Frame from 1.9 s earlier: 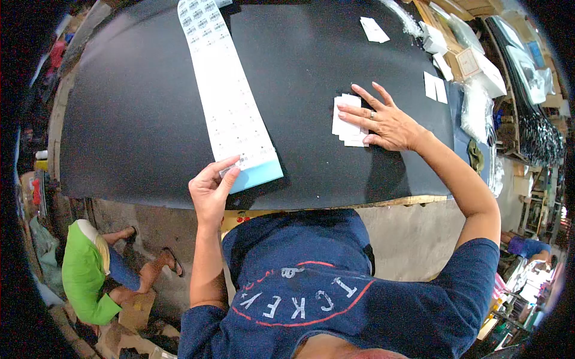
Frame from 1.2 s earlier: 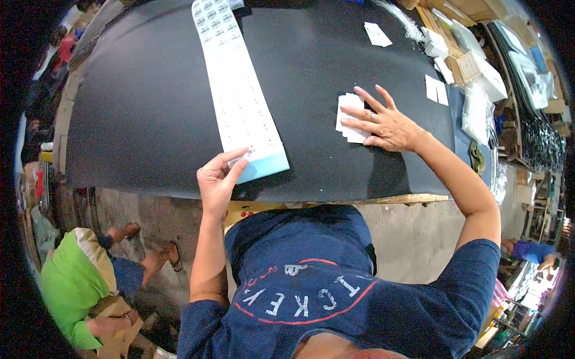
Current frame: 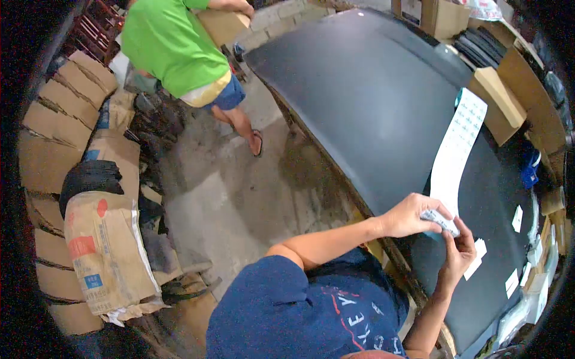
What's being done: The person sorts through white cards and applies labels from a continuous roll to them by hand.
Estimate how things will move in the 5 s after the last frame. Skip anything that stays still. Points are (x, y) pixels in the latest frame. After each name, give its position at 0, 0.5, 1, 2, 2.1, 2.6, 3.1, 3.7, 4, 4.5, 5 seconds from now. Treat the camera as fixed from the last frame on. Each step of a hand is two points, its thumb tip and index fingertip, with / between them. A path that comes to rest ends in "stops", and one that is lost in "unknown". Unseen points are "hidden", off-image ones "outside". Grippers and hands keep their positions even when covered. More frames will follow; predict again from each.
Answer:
long barcode label strip with blue backing: (451, 162) (462, 171) (467, 178) (463, 178) (463, 178) (462, 179) (456, 175) (458, 176) (459, 170) stops
single white card: (510, 288) (510, 288) (510, 288) (510, 288) (510, 288) (510, 288) (510, 288) (512, 288) (513, 288) (503, 278) (501, 286)
small barcode sticker: hidden hidden hidden hidden hidden (457, 231) (450, 235) (513, 263) (515, 277) (506, 268) (505, 284)
left hand: (438, 231)/(449, 217) (442, 227)/(451, 215) (446, 220)/(451, 213) (444, 226)/(449, 219) unknown
right hand: (443, 234)/(455, 220) (446, 232)/(450, 226) (451, 225)/(455, 223) (454, 236)/(465, 220) (454, 236)/(461, 225) (458, 239)/(459, 232) (455, 246)/(455, 237) (515, 268)/(518, 264) (517, 281)/(519, 277) (506, 274)/(508, 271) (509, 284)/(510, 282)

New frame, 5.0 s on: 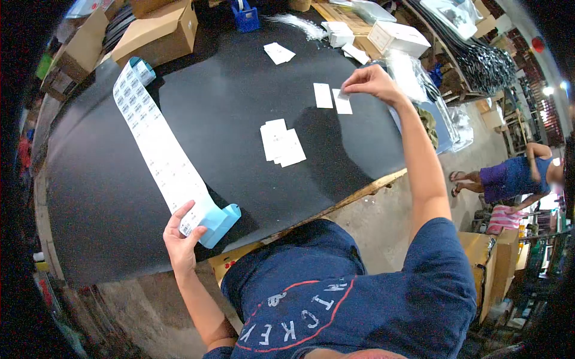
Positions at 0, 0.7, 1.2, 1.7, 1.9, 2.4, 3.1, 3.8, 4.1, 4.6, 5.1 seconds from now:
long barcode label strip with blue backing: (162, 153) (163, 151) (163, 151) (164, 158) (161, 158) (161, 159) (159, 159) (164, 161) (161, 162) stops
single white card: (342, 102) (343, 102) (343, 103) (320, 114) (279, 136) (275, 140) stops
small barcode sticker: (343, 95) (344, 99) (343, 100) (321, 112) (279, 135) (275, 138) (274, 139) (273, 139) (273, 139) (273, 139) hidden
right hand: (347, 90)/(345, 87) (345, 98)/(343, 94) (343, 99)/(341, 95) (323, 109)/(320, 105) (281, 132)/(278, 127) (275, 139)/(271, 133) (277, 134)/(264, 112) (288, 158)/(264, 144) unknown

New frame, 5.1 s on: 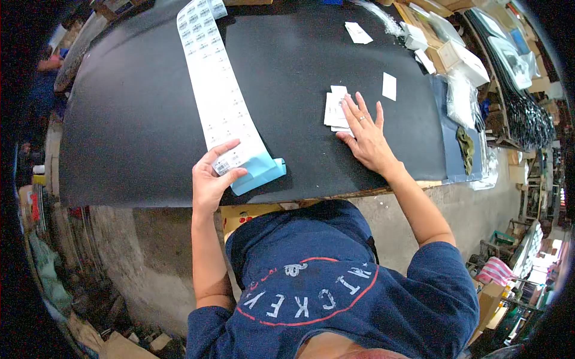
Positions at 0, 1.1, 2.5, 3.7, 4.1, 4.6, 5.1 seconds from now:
small barcode sticker: hidden (244, 162) hidden (260, 149) (261, 154) (269, 153) (274, 155)
left hand: (247, 171)/(236, 142) (251, 171)/(238, 151) (253, 153)/(251, 146) (267, 154)/(265, 141) (251, 149)/(264, 139) (250, 146)/(266, 141) (256, 153)/(258, 137)
right hand: (340, 133)/(345, 102) (305, 134)/(310, 104) (264, 153)/(263, 145) (277, 148)/(273, 142) (278, 150)/(266, 148) (283, 148)/(270, 147) (291, 165)/(273, 161)

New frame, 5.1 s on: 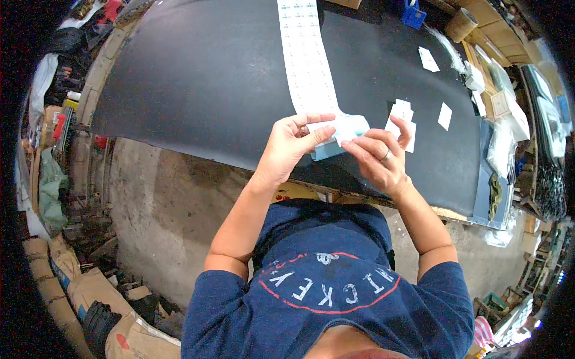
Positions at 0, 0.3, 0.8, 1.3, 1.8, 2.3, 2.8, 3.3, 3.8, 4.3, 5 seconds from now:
long barcode label strip with blue backing: (306, 65) (305, 67) (303, 69) (304, 66) (305, 68) (303, 69) (300, 69) (300, 68) (302, 71) (295, 63) (293, 64)
single white card: (445, 116) (445, 116) (445, 116) (446, 117) (446, 117) (400, 121) stops
small barcode sticker: (345, 139) (362, 147) (449, 118) (447, 116) (447, 117) (403, 120) stops
left hand: (330, 132)/(333, 120) (321, 130)/(321, 120) (296, 126)/(301, 128) (295, 124)/(300, 127) (294, 124)/(300, 127) (295, 126)/(301, 128) (294, 127)/(301, 129) (302, 129)/(304, 126) (301, 127)/(303, 124) (301, 133)/(305, 128) (300, 131)/(306, 128)
right hand: (357, 153)/(345, 144) (377, 159)/(366, 151) (451, 115)/(451, 111) (448, 114)/(448, 111) (448, 115)/(447, 111) (404, 119)/(404, 113) (402, 122)/(403, 111) (411, 130)/(407, 100) (406, 146)/(394, 120) stops

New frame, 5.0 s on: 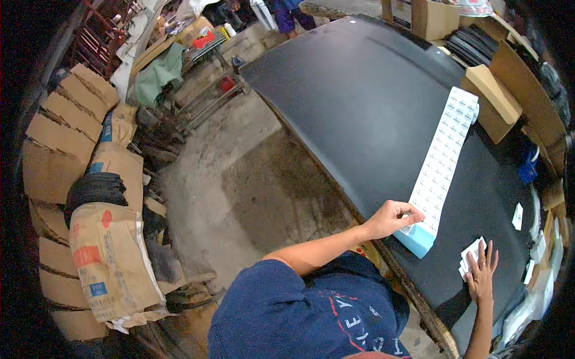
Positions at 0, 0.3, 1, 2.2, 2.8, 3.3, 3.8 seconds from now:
long barcode label strip with blue backing: (439, 166) (440, 166) (441, 165) (422, 147) stops
loose pile of labeled white cards: (472, 258) (472, 258) (472, 258) (472, 258) (475, 254) (474, 253) (493, 236)
left hand: (420, 218)/(422, 219) (420, 223)/(422, 217) (418, 225)/(422, 215) (479, 245)/(487, 230) (470, 254)/(486, 239) (468, 251)/(480, 242) (476, 220)/(491, 202)
right hand: (465, 272)/(469, 254) (467, 271)/(470, 254) (466, 272)/(471, 254) (502, 288)/(497, 274) (494, 271)/(485, 265) (483, 251)/(478, 253) (493, 244)/(498, 237)

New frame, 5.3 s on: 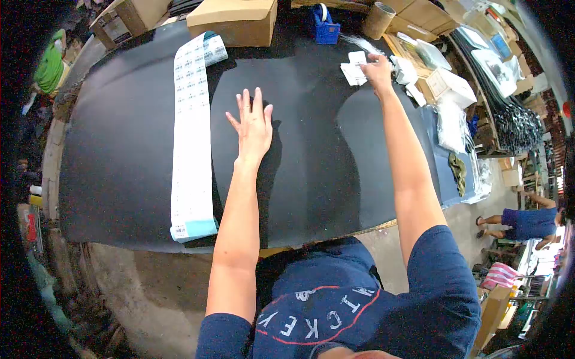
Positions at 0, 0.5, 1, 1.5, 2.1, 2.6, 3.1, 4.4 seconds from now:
loose pile of labeled white cards: (358, 60) (354, 73) stops
small stack of blank white cards: hidden hidden hidden (438, 105) (414, 90) (414, 91) (414, 92) (293, 126)
left hand: (268, 106)/(256, 90) (298, 125)/(281, 99) (403, 259)/(409, 228) (328, 136)/(333, 127) (314, 140)/(317, 126) (313, 141)/(317, 128) (314, 142)/(319, 129) (266, 116)/(272, 114)
right hand: (362, 65)/(368, 57) (333, 100)/(333, 77) (326, 157)/(310, 131) (395, 233)/(392, 217) (406, 95)/(417, 83) (410, 96)/(417, 81) (411, 97)/(417, 85) (291, 161)/(309, 116)

